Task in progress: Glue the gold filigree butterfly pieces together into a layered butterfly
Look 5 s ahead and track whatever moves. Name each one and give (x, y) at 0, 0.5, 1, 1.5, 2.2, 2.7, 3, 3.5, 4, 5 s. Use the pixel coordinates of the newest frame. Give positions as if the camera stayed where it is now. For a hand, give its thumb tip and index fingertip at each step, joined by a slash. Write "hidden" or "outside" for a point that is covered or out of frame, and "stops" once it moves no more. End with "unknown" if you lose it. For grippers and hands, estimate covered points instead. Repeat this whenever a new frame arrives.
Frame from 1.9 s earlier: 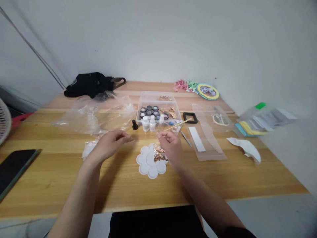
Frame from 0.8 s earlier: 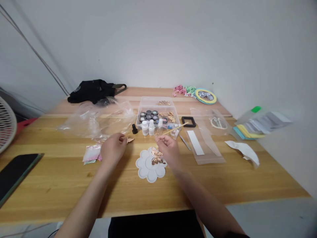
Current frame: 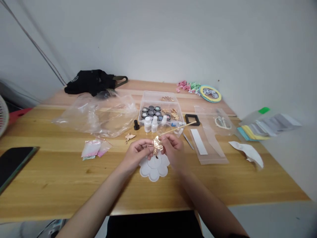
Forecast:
large gold filigree butterfly: (158, 145) (155, 145) (156, 144) (157, 143) (156, 143) (156, 142) (157, 142) (157, 142) (158, 142) (154, 140)
left hand: (157, 148)/(155, 146) (149, 139)/(148, 141) (150, 141)/(147, 140) (148, 140)/(144, 140) (143, 135)/(142, 138) (134, 132)/(144, 134) (139, 132)/(140, 140) (143, 135)/(139, 141) (141, 137)/(137, 135) (152, 141)/(152, 144)

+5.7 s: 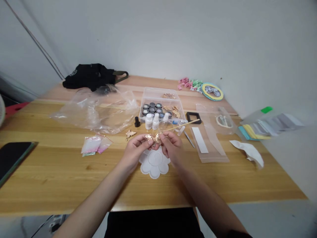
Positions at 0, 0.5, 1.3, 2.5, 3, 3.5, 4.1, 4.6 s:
large gold filigree butterfly: (155, 139) (147, 137) (149, 142) (136, 147) (135, 152) stops
small black glue bottle: (137, 124) (137, 124) (137, 124) (134, 132) (146, 136) (153, 152) (156, 157) (149, 150)
black bottle cap with brush: (136, 119) (136, 119) (136, 119) (138, 123) (151, 123) (160, 133) (163, 146) (159, 143)
left hand: (155, 142)/(152, 142) (148, 135)/(146, 137) (150, 140)/(150, 137) (136, 147)/(136, 149) (141, 129)/(146, 131) (156, 147)/(157, 156) (161, 154)/(162, 159) (159, 151)/(158, 145)
right hand: (159, 133)/(160, 140) (176, 147)/(176, 151) (156, 131)/(154, 135) (139, 128)/(131, 127) (142, 127)/(148, 130) (144, 141)/(154, 142) (157, 141)/(152, 139) (159, 138)/(160, 140)

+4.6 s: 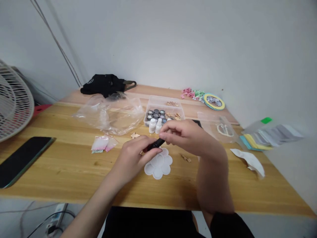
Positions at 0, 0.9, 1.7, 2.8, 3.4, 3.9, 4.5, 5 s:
large gold filigree butterfly: (139, 149) (139, 149) (139, 149) (139, 149) (139, 149) (141, 149) (142, 151) (148, 149)
small black glue bottle: (152, 147) (150, 147) (148, 148) (125, 144) stops
black bottle cap with brush: (160, 141) (164, 137) (171, 135) (160, 132) (165, 143) (166, 145) (166, 146) (169, 143)
left hand: (160, 148)/(159, 144) (159, 146)/(155, 139) (158, 151)/(154, 143) (127, 145)/(127, 144) (125, 147)/(123, 137) (136, 152)/(135, 153) (139, 157)/(135, 159) (143, 155)/(139, 153)
right hand: (160, 136)/(162, 139) (158, 141)/(156, 138) (171, 138)/(165, 137) (156, 136)/(152, 133) (162, 147)/(162, 143) (163, 148)/(163, 144) (162, 148)/(162, 144) (167, 145)/(165, 139)

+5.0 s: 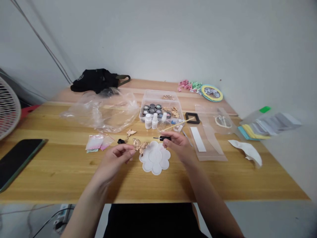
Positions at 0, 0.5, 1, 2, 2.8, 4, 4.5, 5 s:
large gold filigree butterfly: (140, 147) (155, 146) (155, 148) (155, 158) (154, 158) (158, 158) (160, 162) (162, 162)
black bottle cap with brush: (165, 138) (172, 134) (184, 136) (175, 143) (175, 146) (183, 146) stops
left hand: (138, 152)/(134, 150) (151, 147)/(144, 152) (153, 154)/(149, 146) (154, 159)/(155, 150) (151, 161)/(155, 151) (154, 164)/(155, 153) (155, 167)/(159, 157) (158, 167)/(161, 157)
right hand: (162, 141)/(161, 135) (175, 134)/(171, 132) (181, 139)/(178, 131) (170, 148)/(166, 141) (169, 152)/(166, 145) (177, 152)/(178, 141) (178, 154)/(178, 144) (180, 152)/(179, 141)

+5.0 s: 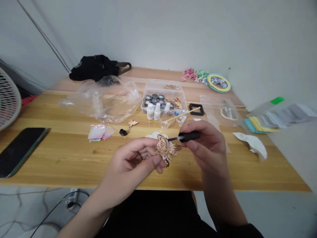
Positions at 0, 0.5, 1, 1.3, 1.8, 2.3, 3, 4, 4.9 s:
large gold filigree butterfly: hidden hidden hidden (154, 142) (135, 145) (131, 148) stops
small black glue bottle: (123, 132) (123, 132) (123, 132) (123, 132) (123, 132) (123, 132) (133, 140) (137, 143) (140, 147)
black bottle cap with brush: (189, 136) (191, 135) (190, 129) (185, 127) (178, 128) (171, 130) (157, 134) (153, 143) (150, 144)
left hand: (161, 156)/(164, 146) (163, 155)/(166, 146) (162, 151)/(160, 145) (152, 148)/(145, 145) (133, 150)/(130, 148) (123, 138)/(118, 133) (136, 142)/(136, 139) (139, 145)/(140, 143) (143, 149)/(147, 145)
right hand: (186, 142)/(185, 130) (196, 137)/(188, 131) (197, 128)/(187, 127) (190, 126)/(183, 125) (182, 127)/(176, 127) (175, 129)/(170, 128) (154, 139)/(151, 134) (151, 147)/(146, 143) (152, 147)/(144, 148)

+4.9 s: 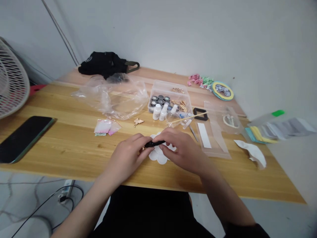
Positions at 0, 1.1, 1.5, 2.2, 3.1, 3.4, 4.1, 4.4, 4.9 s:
small black glue bottle: (149, 145) (158, 153) (164, 157) (167, 166) (155, 159) (152, 157) hidden hidden hidden
black bottle cap with brush: (159, 142) (168, 144) (171, 151) (176, 149) hidden hidden hidden hidden hidden
left hand: (151, 147)/(154, 144) (161, 156)/(162, 157) (166, 162)/(165, 163) (169, 171)/(169, 170) unknown
right hand: (161, 145)/(153, 145) (166, 148)/(167, 147) (164, 145)/(173, 151) (163, 153)/(162, 146) (150, 171)/(134, 152) (154, 147)/(143, 133) (147, 109)/(143, 110) stops

